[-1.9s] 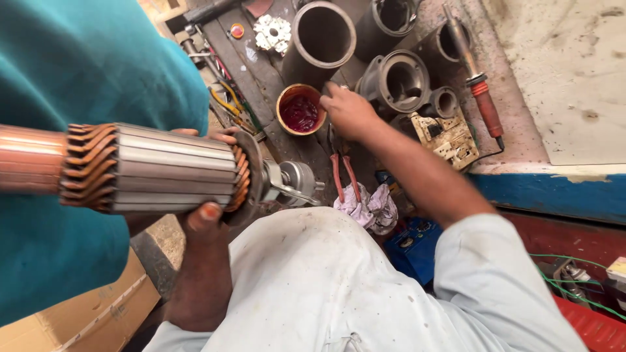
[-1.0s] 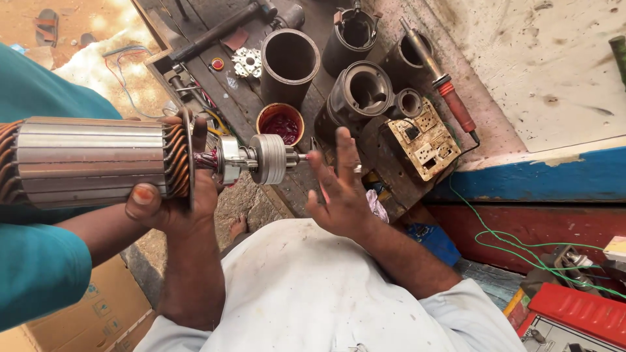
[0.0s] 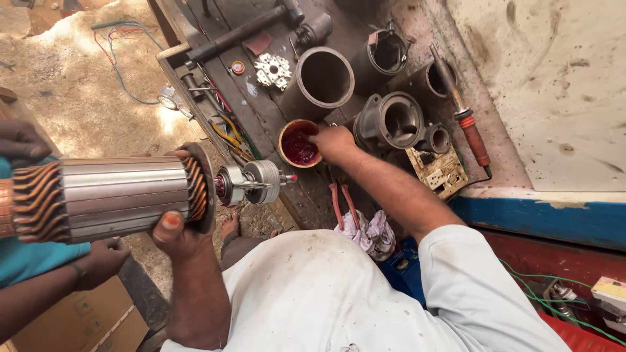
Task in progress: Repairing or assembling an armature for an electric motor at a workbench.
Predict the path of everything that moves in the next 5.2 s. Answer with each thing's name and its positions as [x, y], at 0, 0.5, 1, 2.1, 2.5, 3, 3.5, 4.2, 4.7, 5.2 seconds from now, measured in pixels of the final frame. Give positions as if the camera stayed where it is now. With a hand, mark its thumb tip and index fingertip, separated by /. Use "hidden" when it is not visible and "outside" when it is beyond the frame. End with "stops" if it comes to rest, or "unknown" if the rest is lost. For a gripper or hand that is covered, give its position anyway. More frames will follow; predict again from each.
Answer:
motor armature with copper windings and drive pinion: [127, 196] [119, 176] [134, 167] [138, 164] [146, 165] [168, 165] [191, 174] [263, 126] [250, 116] [245, 113]
small metal shift fork lever: [238, 185] [238, 174] [251, 176] [253, 181] [259, 185] [275, 189] [289, 197] [337, 172] [313, 158] [304, 158]
left hand: [175, 214]/[150, 155] [168, 192]/[161, 151] [177, 192]/[175, 151] [178, 192]/[169, 136] [184, 195]/[184, 137] [203, 198]/[206, 141] [223, 201]/[224, 141] [291, 163]/[308, 120] [267, 141]/[287, 100] [253, 138]/[266, 93]
right hand: [317, 143]/[309, 138] [331, 201]/[316, 165] [322, 205]/[316, 190] [344, 247]/[320, 199] [337, 252]/[329, 205] [409, 189]/[350, 199] [397, 249]/[367, 215] [462, 270]/[458, 236] [472, 243]/[461, 213] [460, 266]/[438, 239]

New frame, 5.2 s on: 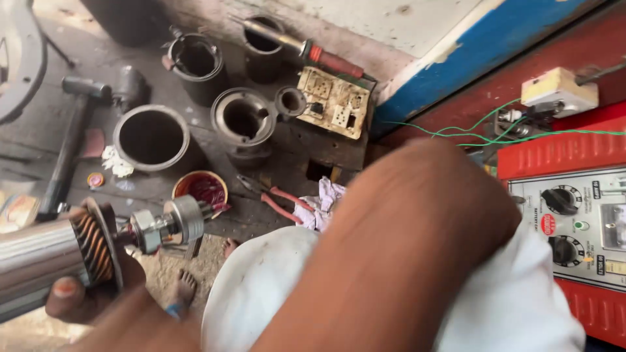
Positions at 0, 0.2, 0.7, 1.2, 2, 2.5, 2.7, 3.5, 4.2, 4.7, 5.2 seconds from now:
motor armature with copper windings and drive pinion: [34, 266] [47, 262] [53, 259] [6, 264] outside outside [27, 209] [42, 187] [91, 159] [94, 157] [80, 144]
small metal shift fork lever: [150, 230] [151, 227] [146, 231] [125, 234] [121, 209] [140, 201] [156, 197] [175, 195] [192, 182] [199, 177] [207, 173]
left hand: [59, 280]/[48, 223] [71, 281]/[54, 224] [37, 311]/[48, 218] outside/[5, 230] [18, 253]/[1, 197] [50, 237]/[36, 174] [78, 230]/[56, 176] [105, 234]/[96, 153] [138, 201]/[126, 135] [144, 196]/[125, 135] [122, 191]/[134, 123]
right hand: [241, 268]/[211, 260] [322, 197]/[285, 170] [330, 231]/[330, 195] [251, 169]/[220, 91] [251, 163]/[226, 92] [200, 212]/[176, 147] [157, 229]/[115, 154] [203, 199]/[144, 149] [198, 189]/[133, 132] [201, 160]/[169, 89] [198, 179]/[162, 101]

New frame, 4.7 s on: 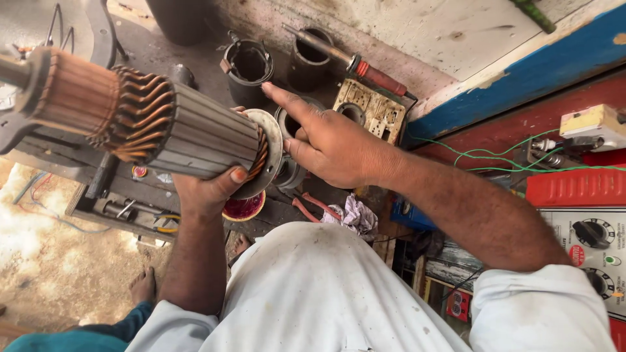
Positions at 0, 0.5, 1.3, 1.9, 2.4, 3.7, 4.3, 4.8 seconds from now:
motor armature with copper windings and drive pinion: [201, 132] [188, 120] [170, 121] [207, 109] [226, 107] [160, 153] [167, 141] [257, 70]
small metal shift fork lever: [294, 160] [301, 156] [290, 148] [304, 127] hidden [303, 137] [412, 119] [399, 90]
left hand: [243, 172]/[221, 116] [223, 166]/[227, 106] [205, 165]/[208, 109] [253, 149]/[222, 94] [266, 149]/[237, 95] [217, 193]/[170, 106] [216, 169]/[184, 105] [302, 99]/[267, 54]
right hand: [290, 145]/[272, 78] [289, 162]/[278, 86] [295, 144]/[282, 95] [315, 135]/[304, 76] [299, 123]/[293, 70] [342, 94]/[330, 55] [431, 145]/[434, 111] [406, 101]/[391, 87]

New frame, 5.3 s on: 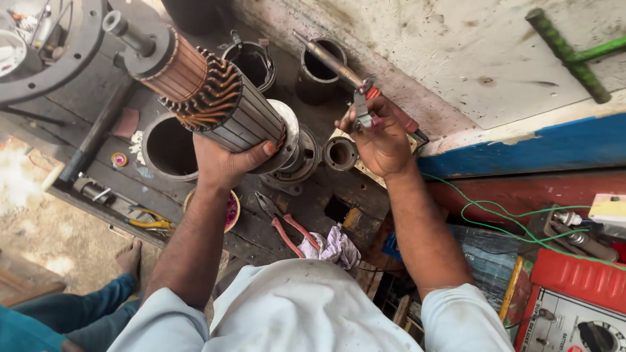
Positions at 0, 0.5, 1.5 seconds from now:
motor armature with copper windings and drive pinion: [235, 110] [250, 104] [269, 111]
small metal shift fork lever: [362, 106] [350, 106] [327, 123]
left hand: [272, 146]/[253, 110] [289, 136]/[266, 102] [302, 145]/[283, 111]
right hand: [369, 126]/[365, 111] [355, 128]/[356, 114] [323, 143]/[325, 134]

